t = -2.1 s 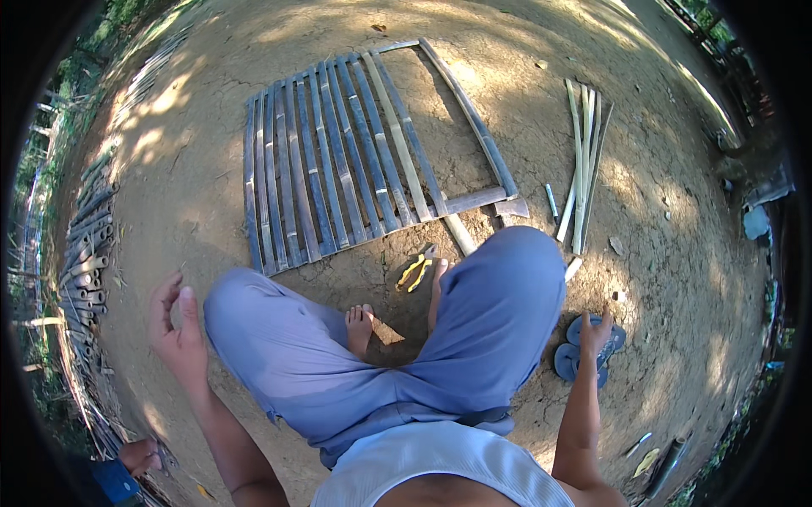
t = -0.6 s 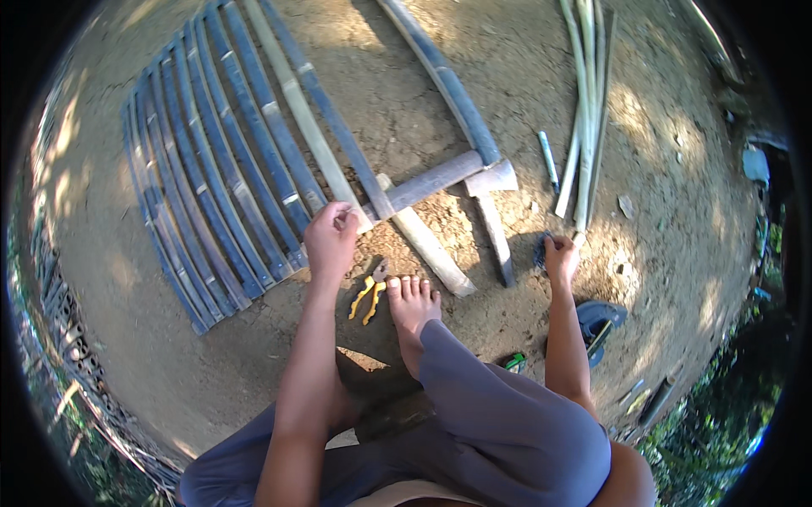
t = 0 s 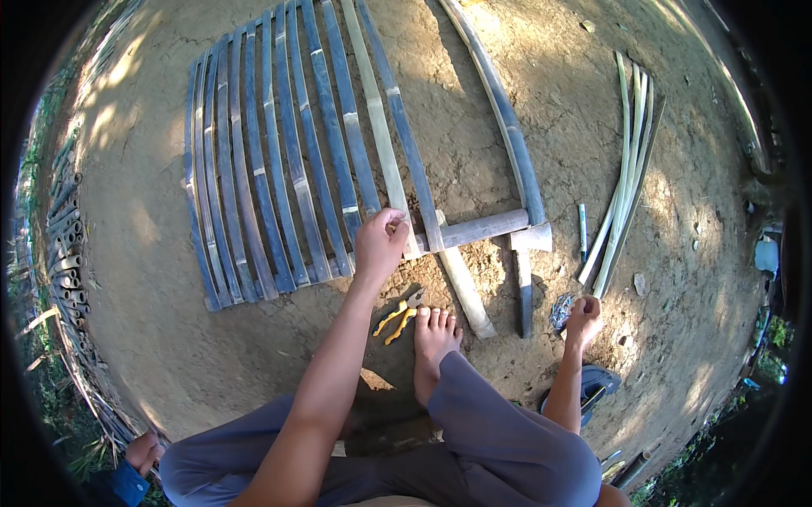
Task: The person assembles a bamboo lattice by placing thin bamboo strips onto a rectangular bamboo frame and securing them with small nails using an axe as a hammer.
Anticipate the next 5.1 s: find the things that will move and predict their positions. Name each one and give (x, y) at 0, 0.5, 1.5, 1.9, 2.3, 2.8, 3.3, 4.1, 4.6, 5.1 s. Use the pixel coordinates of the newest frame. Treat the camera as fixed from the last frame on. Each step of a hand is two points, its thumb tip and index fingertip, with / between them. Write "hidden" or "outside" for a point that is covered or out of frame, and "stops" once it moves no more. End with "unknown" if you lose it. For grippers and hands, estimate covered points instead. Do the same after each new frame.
small axe with dark handle: (524, 269) (524, 269) (524, 269) (524, 269) (524, 251) (528, 279) (479, 270) (473, 264) (469, 258) (491, 266)
small metal nail: hidden (452, 252) (436, 233) stops
left hand: (405, 223)/(401, 215) (451, 262)/(452, 245) (432, 234)/(430, 227) (432, 237)/(429, 232) (433, 238)/(430, 233) (435, 238)/(431, 232) (436, 239)/(428, 225) (436, 238)/(428, 223) (436, 236)/(428, 220) (419, 224)/(416, 213)
right hand: (582, 300)/(580, 300) (458, 256)/(458, 246) (437, 255)/(445, 236) (436, 255)/(446, 234) (501, 272)/(520, 251) (517, 283)/(525, 289) (474, 298)/(493, 269) (466, 287)/(481, 252) (467, 283)/(480, 251) (475, 282)/(499, 263)

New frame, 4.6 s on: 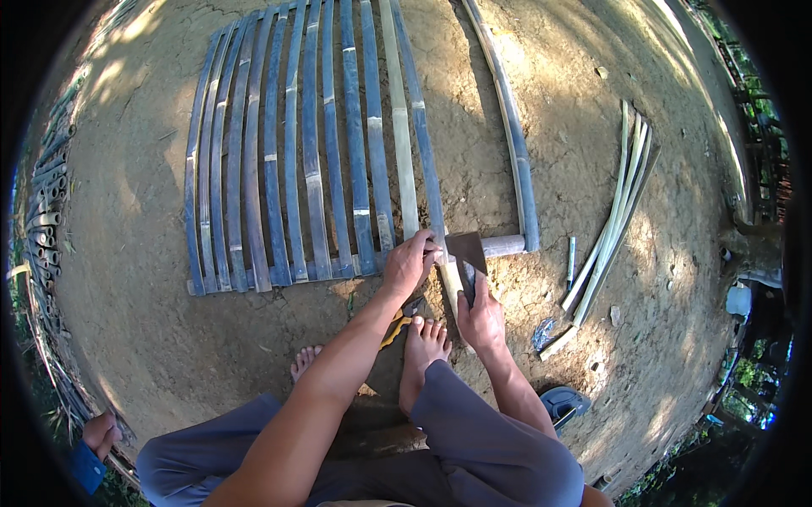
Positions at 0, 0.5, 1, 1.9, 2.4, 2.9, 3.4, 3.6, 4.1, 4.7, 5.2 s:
small axe with dark handle: (468, 274) (483, 284) (506, 310) (509, 302) (509, 302) (509, 302) (509, 302) (509, 302) (503, 300) (521, 304) (473, 282)
left hand: (436, 249)/(431, 233) (423, 235)/(422, 225) (443, 189)/(419, 178) (440, 188)/(416, 175) (439, 187)/(416, 175) (437, 185)/(417, 176) (456, 170)/(438, 159) (474, 190)/(463, 180) (471, 198)/(452, 196) (474, 193)/(457, 201) (476, 194)/(458, 202)
right hand: (462, 297)/(477, 268) (467, 297)/(490, 282) (497, 316)/(518, 305) (438, 273)/(442, 253) (441, 272)/(444, 250) (439, 271)/(443, 250) (442, 271)/(445, 249) (438, 272)/(442, 248) (492, 284)/(508, 276) (501, 319)/(512, 316) (468, 307)/(482, 279)

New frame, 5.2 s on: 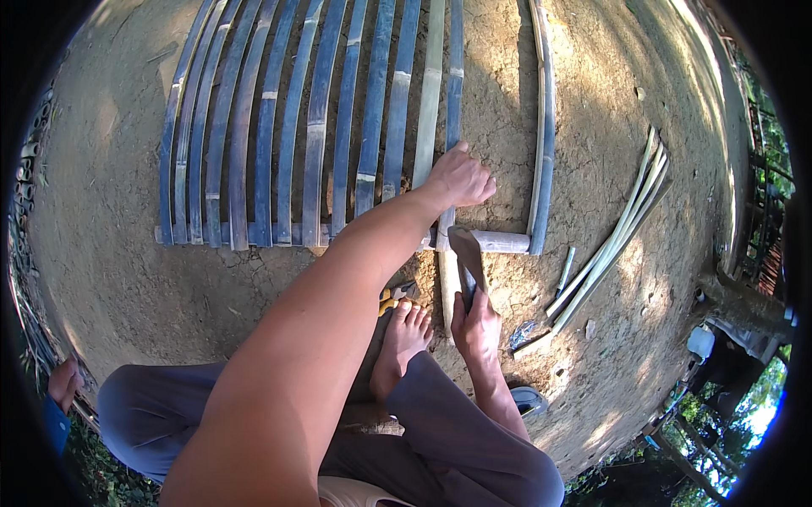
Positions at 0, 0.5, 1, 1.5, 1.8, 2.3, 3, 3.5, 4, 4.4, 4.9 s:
small axe with dark handle: (468, 274) (468, 270) (479, 265) (501, 299) (496, 278) (497, 300) (525, 333) (479, 279) (536, 305) stops
pale green bamboo strip: (620, 238) (620, 238) (620, 238) (620, 238) (620, 238) (620, 238) (620, 238) (620, 238) (620, 238) (620, 238) (638, 188)
left hand: (491, 182)/(469, 185) (491, 181)/(470, 185) (488, 183)/(466, 187) (487, 180)/(464, 186) (486, 181)/(465, 187) (489, 179)/(468, 185) (490, 178)/(468, 187) (486, 176)/(468, 186) (479, 168)/(464, 166) (475, 179)/(464, 176) (444, 205)/(444, 192)
right hand: (459, 300)/(480, 275) (460, 294)/(479, 271) (466, 288)/(489, 265) (469, 290)/(488, 274) (474, 291)/(493, 275) (465, 292)/(479, 276) (475, 297)/(489, 287) (459, 285)/(479, 270) (485, 302)/(489, 309) (550, 318)/(561, 315) (558, 293)/(544, 300)

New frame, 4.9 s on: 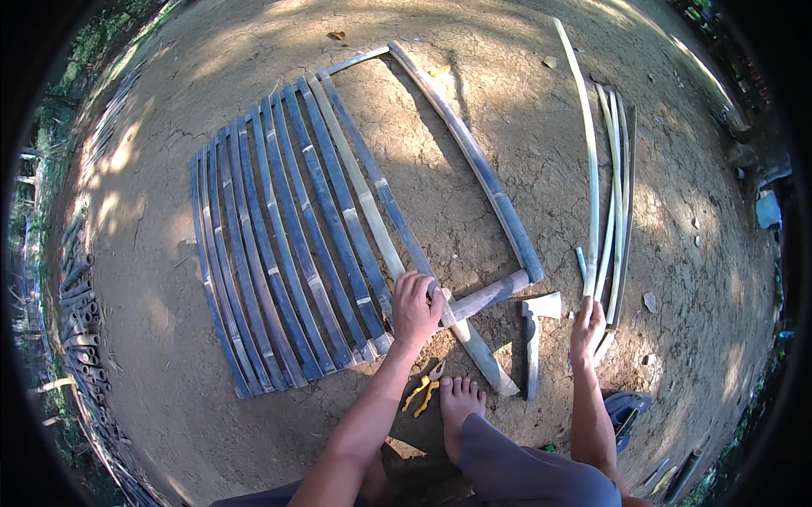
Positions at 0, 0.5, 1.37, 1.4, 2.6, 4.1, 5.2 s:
pale green bamboo strip: (591, 152) (401, 169) (410, 193) (410, 193) (410, 174) (408, 145) (416, 198)
left hand: (436, 289)/(430, 280) (430, 268)/(409, 247) (438, 267)/(426, 252) (439, 267)/(426, 252) (446, 263)/(431, 253) (396, 218)/(380, 207) (430, 277)/(415, 252)
right hand: (587, 297)/(580, 311) (467, 280)/(472, 285) (459, 289)/(458, 281) (459, 289)/(458, 281) (465, 288)/(470, 277) (481, 295)/(477, 302) (455, 282)/(454, 277)

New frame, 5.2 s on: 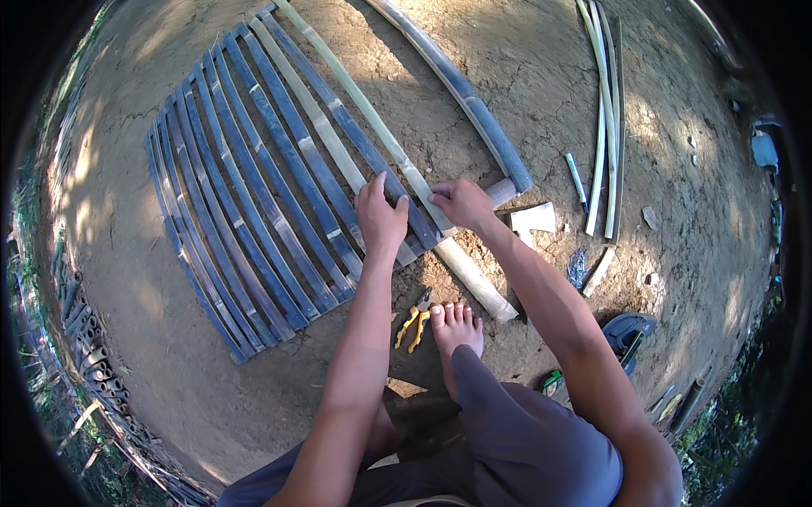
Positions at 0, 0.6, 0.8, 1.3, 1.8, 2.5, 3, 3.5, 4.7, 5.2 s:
small axe with dark handle: (527, 236) (527, 236) (527, 236) (527, 236) (527, 236) (527, 236) (527, 236) (527, 236) (477, 244) (475, 240)
pale green bamboo strip: (368, 110) (374, 113) (378, 118) (394, 128) (394, 128) (381, 129) (382, 126) (380, 123) (344, 113) (342, 116)
left hand: (401, 197)/(381, 172) (403, 202)/(384, 180) (399, 209)/(382, 188) (401, 215)/(389, 196) (459, 341)/(467, 314) (423, 257)/(418, 251) (436, 222)/(432, 216) (438, 225)/(437, 219) (443, 225)/(435, 208) (444, 224)/(436, 205)
right hand: (430, 199)/(429, 193) (429, 200)/(428, 194) (425, 201)/(425, 196) (464, 206)/(467, 193) (499, 240)/(501, 228) (447, 231)/(448, 214) (447, 239)/(445, 215) (448, 240)/(444, 216) (485, 270)/(496, 238) (478, 259)/(491, 235)

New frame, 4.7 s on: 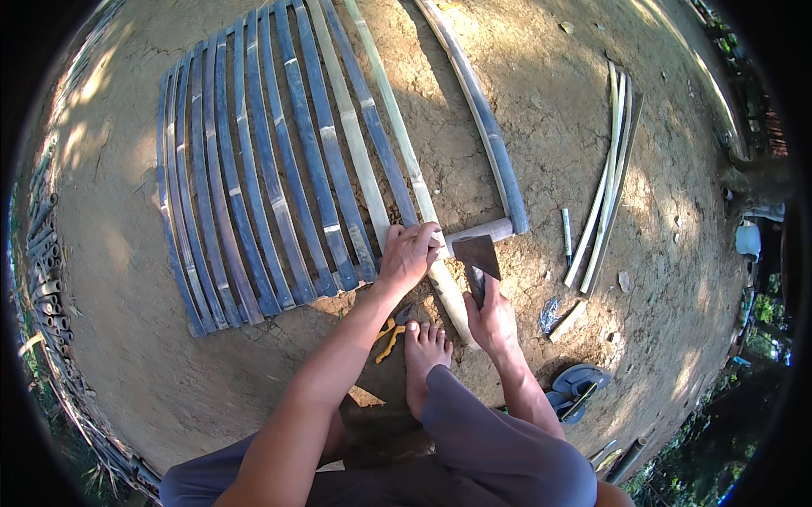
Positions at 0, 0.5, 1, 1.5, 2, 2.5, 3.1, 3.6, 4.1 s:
small axe with dark handle: (476, 273) (478, 269) (474, 263) (480, 276) (492, 278) (479, 275) (460, 263) (455, 264) (467, 258)
left hand: (439, 247)/(437, 230) (441, 247)/(439, 227) (434, 243)/(440, 227) (430, 213)/(430, 193) (432, 211)/(426, 195) (434, 208)/(428, 195) (435, 210)/(430, 194) (440, 209)/(431, 195) (440, 205)/(432, 191)
right hand: (469, 299)/(486, 271) (465, 287)/(482, 267) (466, 285)/(482, 261) (470, 298)/(486, 275) (468, 285)/(485, 264) (473, 285)/(485, 273) (462, 282)/(475, 256) (467, 280)/(478, 254) (473, 276)/(486, 258)

